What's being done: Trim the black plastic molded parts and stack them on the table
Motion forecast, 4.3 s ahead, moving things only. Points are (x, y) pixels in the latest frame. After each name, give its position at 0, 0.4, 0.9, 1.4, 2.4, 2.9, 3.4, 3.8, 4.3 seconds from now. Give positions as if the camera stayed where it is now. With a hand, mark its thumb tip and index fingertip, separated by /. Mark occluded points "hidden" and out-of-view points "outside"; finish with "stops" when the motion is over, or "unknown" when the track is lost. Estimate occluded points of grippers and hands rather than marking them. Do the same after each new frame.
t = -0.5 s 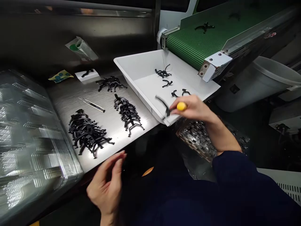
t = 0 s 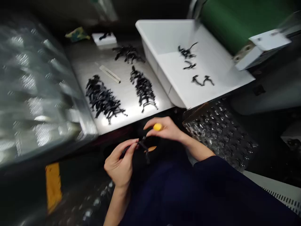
yellow-handled trimming tool: (157, 127) (150, 131) (149, 132) (148, 135) (145, 137) (149, 129) (147, 137) (147, 140) (150, 133)
black plastic Y-shaped part: (143, 145) (144, 144) (150, 144) (150, 145) (149, 148) (147, 145) (144, 147) (142, 147) (140, 150)
left hand: (136, 143)/(136, 141) (137, 144)/(138, 142) (140, 150)/(148, 145) (141, 152)/(148, 146) (141, 155)/(149, 148) (139, 152)/(144, 150) (138, 148)/(139, 147) (137, 146)/(139, 146) (132, 145)/(131, 145)
right hand: (148, 136)/(147, 130) (148, 137)/(142, 128) (147, 136)/(140, 130) (147, 136)/(142, 131) (146, 137)/(141, 132) (147, 134)/(144, 128) (146, 140)/(141, 136) (146, 145)/(140, 140) (147, 139)/(142, 132)

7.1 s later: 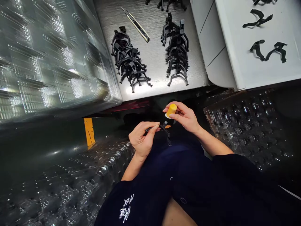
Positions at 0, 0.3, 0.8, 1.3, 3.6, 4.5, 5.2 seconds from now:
yellow-handled trimming tool: (171, 111) (169, 118) (170, 114) (172, 114) outside hidden (168, 123)
black plastic Y-shaped part: (257, 48) (257, 48) (257, 48) (257, 48) (257, 48) (172, 133) (158, 125)
right hand: (169, 116)/(167, 107) (167, 121)/(163, 115) (168, 121)/(164, 114) (170, 119)/(167, 111) outside (184, 136)/(182, 137) (162, 123)/(160, 120)

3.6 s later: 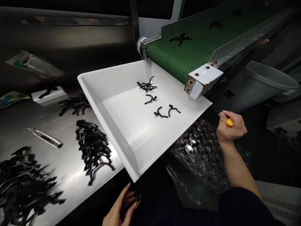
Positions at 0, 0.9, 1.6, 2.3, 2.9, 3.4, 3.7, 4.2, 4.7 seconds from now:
yellow-handled trimming tool: (229, 122) hidden outside outside outside outside outside outside outside
black plastic Y-shaped part: (160, 113) outside outside outside outside outside outside outside outside
right hand: (213, 110)/(210, 108) outside outside outside outside outside outside outside outside

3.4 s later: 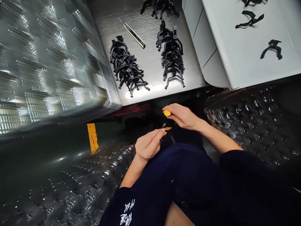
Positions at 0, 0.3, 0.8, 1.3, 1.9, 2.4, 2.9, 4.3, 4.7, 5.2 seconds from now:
yellow-handled trimming tool: (167, 113) (168, 110) (166, 122) (170, 113) (169, 115) (168, 115) (174, 120) (177, 127) (200, 118) (184, 111)
black plastic Y-shaped part: (164, 129) (162, 130) (157, 125) (155, 126) (158, 130) (163, 128) (155, 126) (159, 127) (163, 105) (140, 104)
left hand: (158, 134)/(167, 131) (158, 131)/(163, 129) (155, 126)/(155, 126) (150, 121)/(148, 122) (150, 131)/(148, 130) (156, 135)/(160, 133) (148, 127)/(146, 127) (155, 130)/(149, 118) (158, 107)/(152, 94) (142, 99)/(141, 98)
right hand: (167, 120)/(159, 114) (167, 118)/(161, 111) (168, 120)/(162, 113) (167, 119)/(164, 111) (167, 121)/(165, 111) (167, 123)/(161, 113) (169, 124)/(167, 119) (164, 132)/(168, 133) (186, 117)/(185, 114) (170, 111)/(169, 105)

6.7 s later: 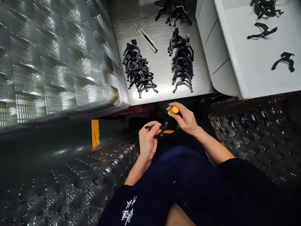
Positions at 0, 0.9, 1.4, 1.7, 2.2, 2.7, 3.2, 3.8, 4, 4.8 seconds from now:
yellow-handled trimming tool: (174, 110) (197, 115) outside (296, 21) outside (293, 15) (254, 51) (205, 95) (186, 113) (177, 110)
black plastic Y-shaped part: (161, 128) (133, 48) (148, 57) (146, 67) (146, 68) hidden hidden hidden hidden hidden
black plastic Y-shaped part: (262, 31) (262, 31) (262, 31) (262, 31) (262, 31) (262, 31) (265, 33) (179, 128) (168, 127) (172, 125)
left hand: (161, 122)/(158, 123) (131, 60)/(141, 58) (145, 56)/(148, 51) (148, 67)/(149, 58) (146, 89)/(151, 77) (146, 90)/(157, 79) (150, 89)/(154, 75) (177, 124)/(178, 124) (162, 125)/(163, 123) (166, 125)/(169, 124)
right hand: (170, 118)/(166, 109) (192, 118)/(193, 106) outside (291, 28)/(291, 25) (283, 13)/(278, 22) (291, 20)/(288, 19) (274, 37)/(272, 36) (181, 126)/(177, 124) (179, 121)/(170, 109) (179, 115)/(170, 109)

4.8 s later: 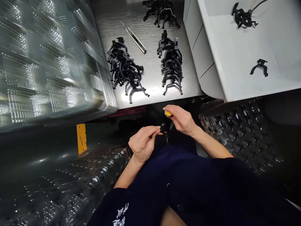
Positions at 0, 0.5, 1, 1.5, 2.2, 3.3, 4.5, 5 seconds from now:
yellow-handled trimming tool: (168, 113) (169, 113) (167, 125) (166, 123) (170, 123) (171, 117) (165, 127) (169, 115)
black plastic Y-shaped part: (163, 129) (163, 129) (165, 132) (165, 132) (160, 129) (160, 129) (164, 136) (155, 132)
left hand: (157, 129)/(160, 128) (155, 134)/(166, 131) (160, 135)/(166, 136) (161, 134)/(165, 133) (156, 125)/(153, 126) (154, 126)/(151, 128) (161, 137)/(168, 139) (149, 127)/(144, 130)
right hand: (170, 118)/(161, 112) (169, 119)/(160, 113) (169, 123)/(161, 117) (170, 121)/(163, 116) (171, 121)/(166, 114) (170, 122)/(164, 115) (168, 124)/(160, 119) (168, 119)/(165, 110)

